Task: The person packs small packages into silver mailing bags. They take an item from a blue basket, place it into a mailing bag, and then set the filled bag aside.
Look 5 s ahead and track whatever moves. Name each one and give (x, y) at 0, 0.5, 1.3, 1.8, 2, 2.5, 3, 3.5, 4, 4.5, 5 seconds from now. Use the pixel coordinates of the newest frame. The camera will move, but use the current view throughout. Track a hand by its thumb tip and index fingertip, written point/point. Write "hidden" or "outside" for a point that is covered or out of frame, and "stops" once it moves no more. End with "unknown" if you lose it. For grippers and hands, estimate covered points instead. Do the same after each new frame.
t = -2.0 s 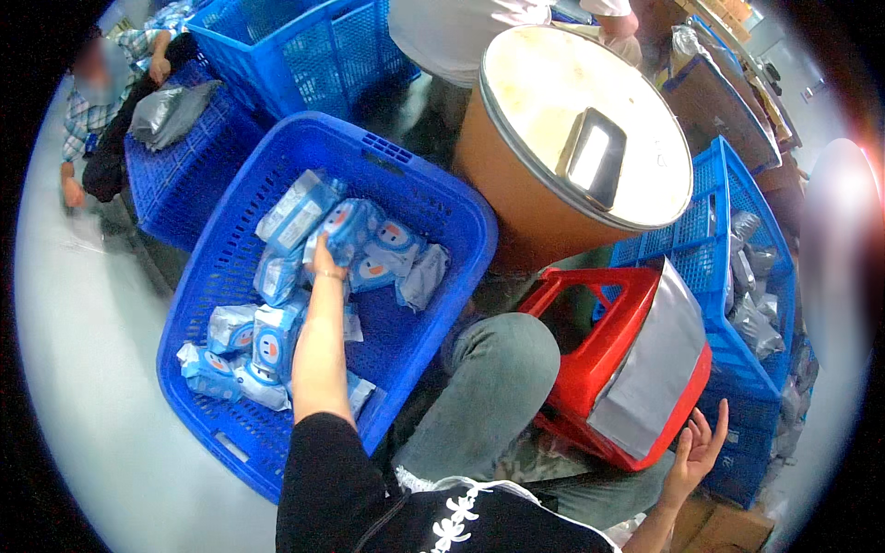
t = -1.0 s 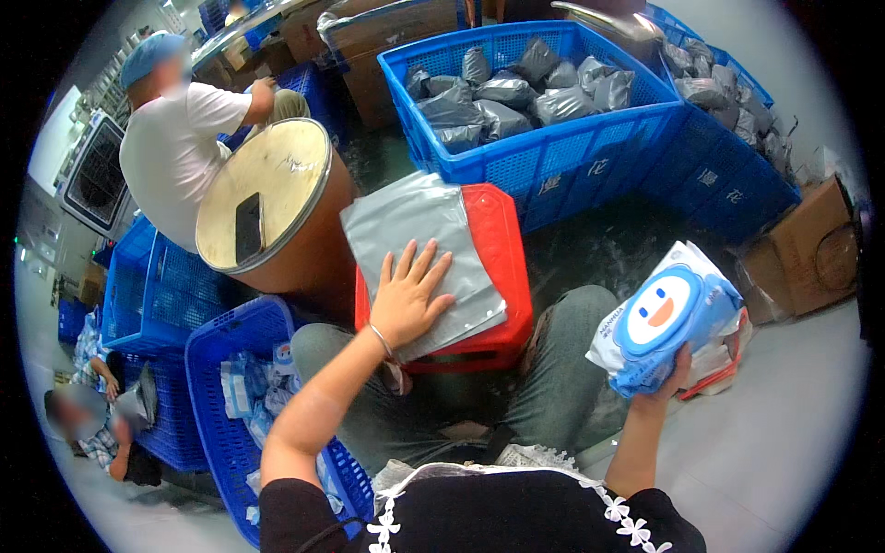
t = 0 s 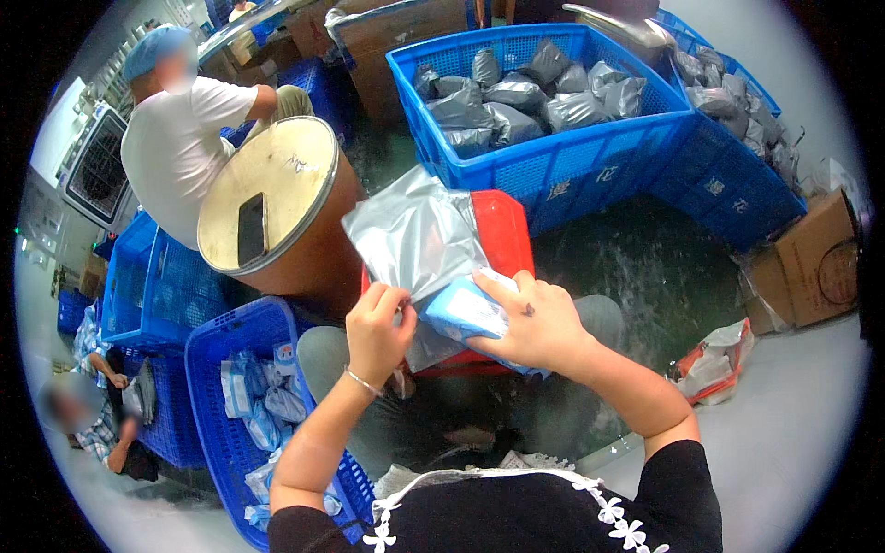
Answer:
blue and white wet wipes pack: (477, 318) (489, 312) (495, 337) (485, 351) (479, 348) (494, 327) hidden hidden hidden hidden hidden
silver mailing bag: (415, 246) (398, 250) (461, 254) (445, 260) (432, 258) (452, 258) (454, 268) (438, 266) (441, 288) (436, 282) (419, 252)
left hand: (411, 304)/(410, 300) (426, 327)/(414, 311) (470, 358)/(479, 352) (462, 363)/(463, 355) (459, 365)/(474, 357) (463, 362)/(473, 364) (456, 358)/(461, 367) (429, 351)/(430, 364) (396, 358)/(399, 356) (415, 361)/(414, 359) (389, 278)/(400, 291)
right hand: (481, 341)/(481, 278) (476, 341)/(482, 272) (516, 379)/(508, 311) (500, 382)/(515, 329) (487, 380)/(499, 286) (496, 328)/(525, 268) (540, 327)/(541, 317) (439, 376)/(440, 365) (714, 282)/(736, 272) (512, 316)/(490, 305) (459, 248)/(470, 265)

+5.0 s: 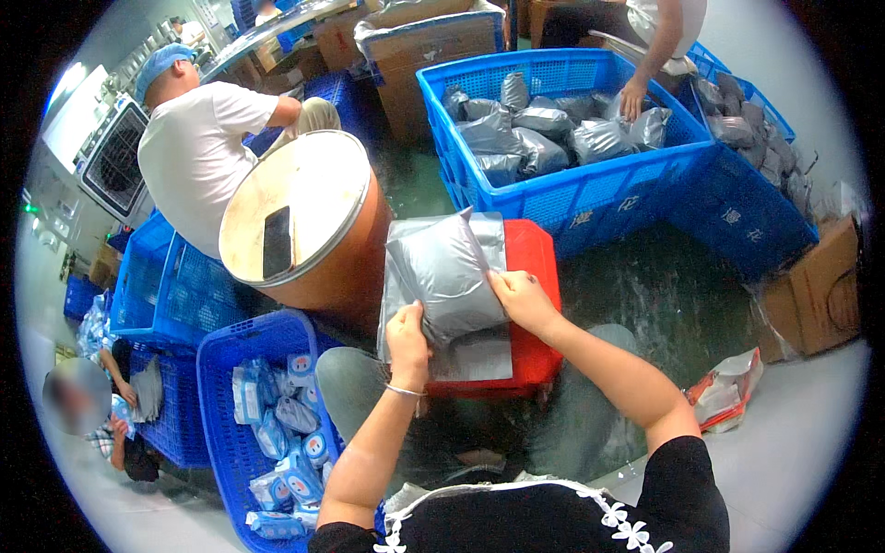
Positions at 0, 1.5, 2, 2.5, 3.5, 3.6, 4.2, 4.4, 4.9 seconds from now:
blue and white wet wipes pack: (300, 369) (300, 369) (310, 370) (270, 401) (659, 337) (647, 335) (535, 304) (515, 315) (521, 328)
silver mailing bag: hidden (436, 291) (436, 291) (436, 291) (464, 292) (461, 293) (434, 276) (428, 275) (440, 260)
left hand: (415, 301)/(425, 314) (266, 340)/(262, 336) (325, 355)/(328, 362) (282, 418)/(276, 402) (465, 323)/(453, 288) (475, 329)/(463, 299) (473, 328)/(471, 315) (461, 308)/(459, 298) (455, 322)/(456, 317)
right hand: (486, 275)/(496, 291) (486, 331)/(478, 293) (477, 351)/(478, 311) (438, 345)/(446, 286) (684, 374)/(666, 339) (674, 359)/(652, 320) (541, 353)/(559, 278) (536, 363)/(527, 307) (516, 360)/(505, 305)

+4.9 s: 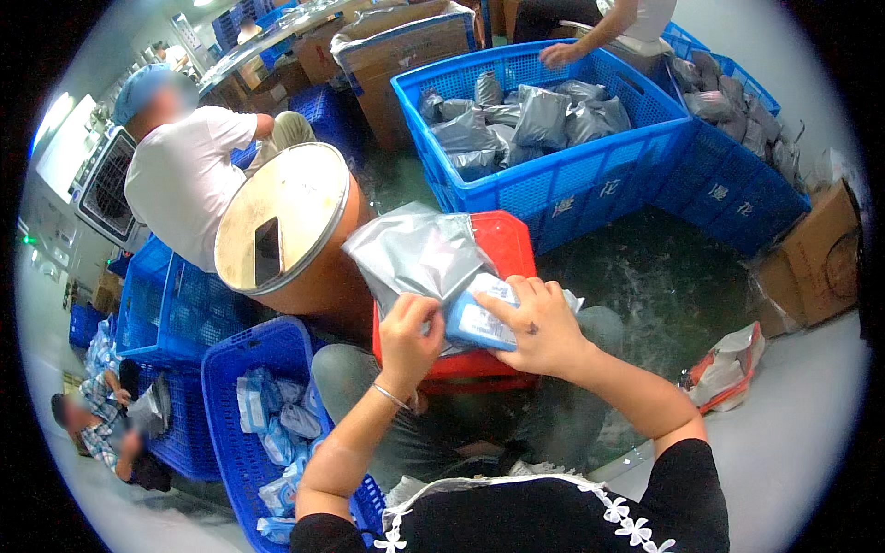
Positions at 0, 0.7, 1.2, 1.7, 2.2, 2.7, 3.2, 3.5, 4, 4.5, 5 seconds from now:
blue and white wet wipes pack: (498, 314) (506, 314) (499, 315) (500, 341) hidden hidden hidden hidden hidden hidden hidden
silver mailing bag: (418, 256) (437, 244) (438, 189) (447, 263) (463, 283) (460, 295) (453, 290) (469, 306) (449, 298) (444, 275) (606, 210)
left hand: (435, 313)/(435, 309) (468, 332)/(472, 311) (455, 312)/(452, 295) (488, 346)/(495, 334) (490, 373)/(501, 357) (451, 369)/(452, 373) (448, 374)/(448, 378) (445, 386)/(443, 383) (438, 372)/(438, 371) (418, 307)/(420, 307) (464, 302)/(458, 250)
right hand: (498, 346)/(480, 292) (487, 326)/(510, 250) (482, 326)/(504, 265) (501, 364)/(494, 277) (492, 300)/(507, 261) (472, 372)/(475, 362) (451, 393)/(462, 381) (715, 302)/(719, 305) (523, 333)/(494, 328) (483, 262)/(490, 265) (584, 271)/(664, 228)

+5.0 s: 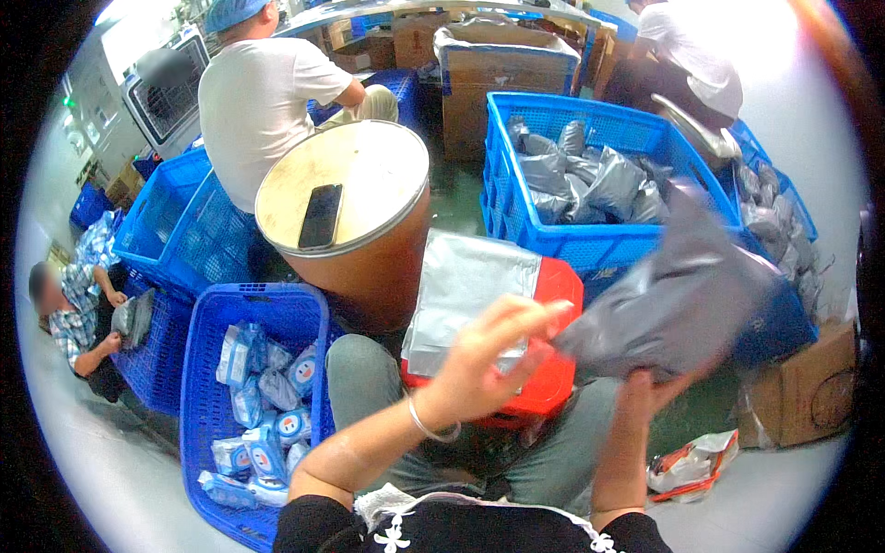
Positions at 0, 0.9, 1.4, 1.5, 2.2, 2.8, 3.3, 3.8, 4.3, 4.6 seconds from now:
blue and white wet wipes pack: (236, 354) (236, 354) (227, 366) (247, 353) (505, 354) (593, 326) (556, 351) (520, 379) (512, 378) (524, 386)
silver mailing bag: (470, 293) (470, 293) (470, 293) (470, 293) (470, 293) (480, 306) (463, 284) (476, 280) (468, 288) (458, 306)
left hand: (532, 344)/(549, 295) (322, 323)/(307, 307) (251, 372)/(228, 345) (251, 371)/(223, 351) (463, 366)/(500, 301) (495, 348)/(494, 319) (481, 353)/(486, 345) (472, 323)/(474, 316) (448, 347)/(445, 344) (483, 381)/(482, 380)
right hand: (641, 347)/(708, 327) (507, 311)/(508, 285) (575, 331)/(603, 296) (564, 341)/(601, 305) (500, 392)/(540, 296) (587, 352)/(619, 304) (551, 403)/(583, 341) (533, 420)/(522, 375) (515, 411)/(526, 356) (506, 406)/(525, 343)

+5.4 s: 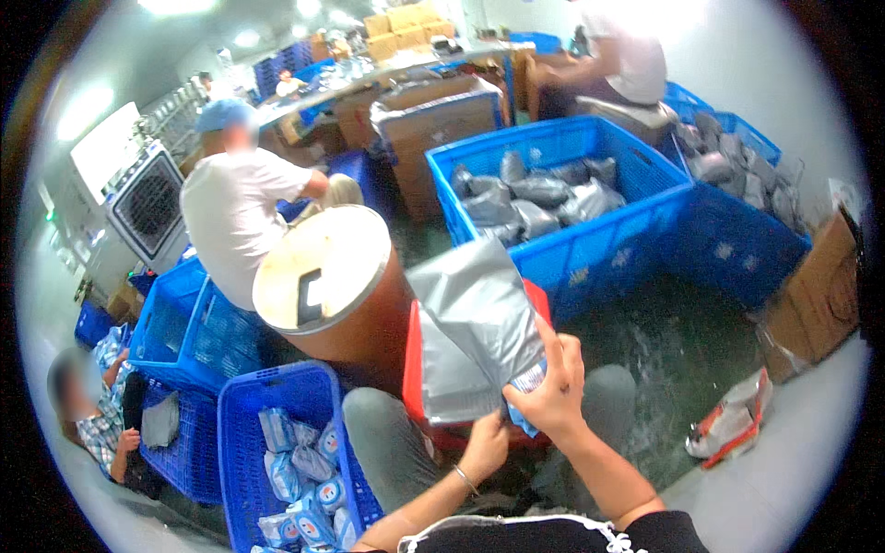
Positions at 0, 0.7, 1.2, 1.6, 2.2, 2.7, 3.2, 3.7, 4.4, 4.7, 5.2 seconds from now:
silver mailing bag: (477, 318) (493, 347) (488, 349) (487, 353) (489, 355) (482, 365) (484, 364) (479, 338) (480, 342) (530, 323) hidden
left hand: (515, 422)/(524, 412) (510, 441)/(522, 444) (476, 427)/(477, 434) (469, 433)/(470, 437) (470, 436)/(474, 439) (469, 441)/(469, 449) (466, 435)/(470, 431) (448, 368)/(447, 383) (459, 372)/(458, 361) (456, 374)/(460, 367) (457, 404)/(442, 377)
right hand: (510, 386)/(544, 319) (529, 382)/(540, 347) (480, 436)/(483, 423) (480, 450)/(481, 441) (475, 446)/(474, 438) (545, 443)/(548, 437) (562, 389)/(531, 375) (521, 344)/(525, 359) (483, 361)/(514, 316) (558, 337)/(562, 308) (569, 153)/(576, 122)

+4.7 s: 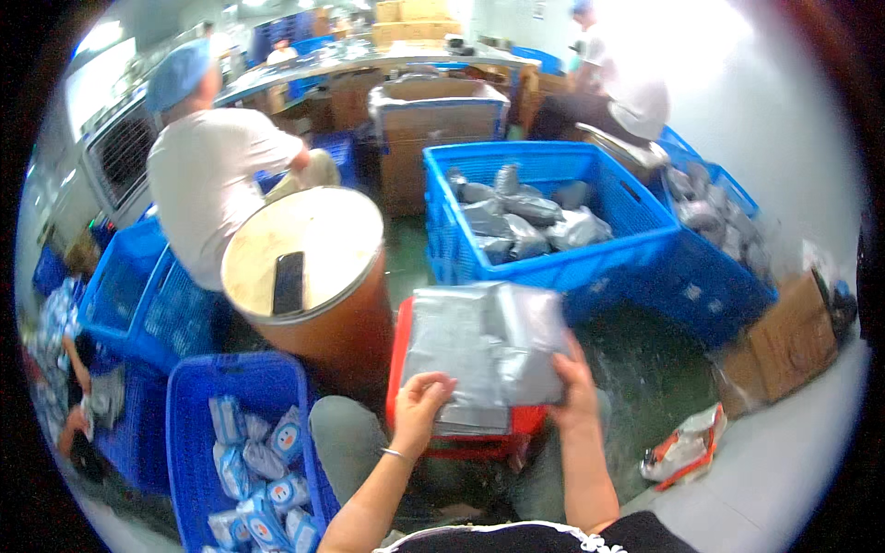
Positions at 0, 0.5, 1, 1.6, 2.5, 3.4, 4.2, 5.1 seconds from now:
blue and white wet wipes pack: (232, 470) (232, 470) (232, 467) (226, 463) (478, 346) (586, 359) (495, 397) (522, 405)
silver mailing bag: (449, 353) (449, 353) (449, 353) (449, 353) (449, 353) (456, 345) (450, 322) (449, 322)
left hand: (441, 385)/(445, 379) (453, 421)/(439, 392) (241, 455)/(237, 451) (201, 467)/(201, 465) (476, 377)/(487, 375) (469, 433)/(462, 395) (445, 360)/(444, 353) (456, 404)/(462, 397)
right hand: (556, 361)/(559, 331) (596, 182)/(607, 154) (520, 380)/(518, 379) (475, 420)/(472, 414) (580, 421)/(577, 414) (621, 353)/(594, 330) (497, 428)/(485, 375) (501, 409)/(530, 350)

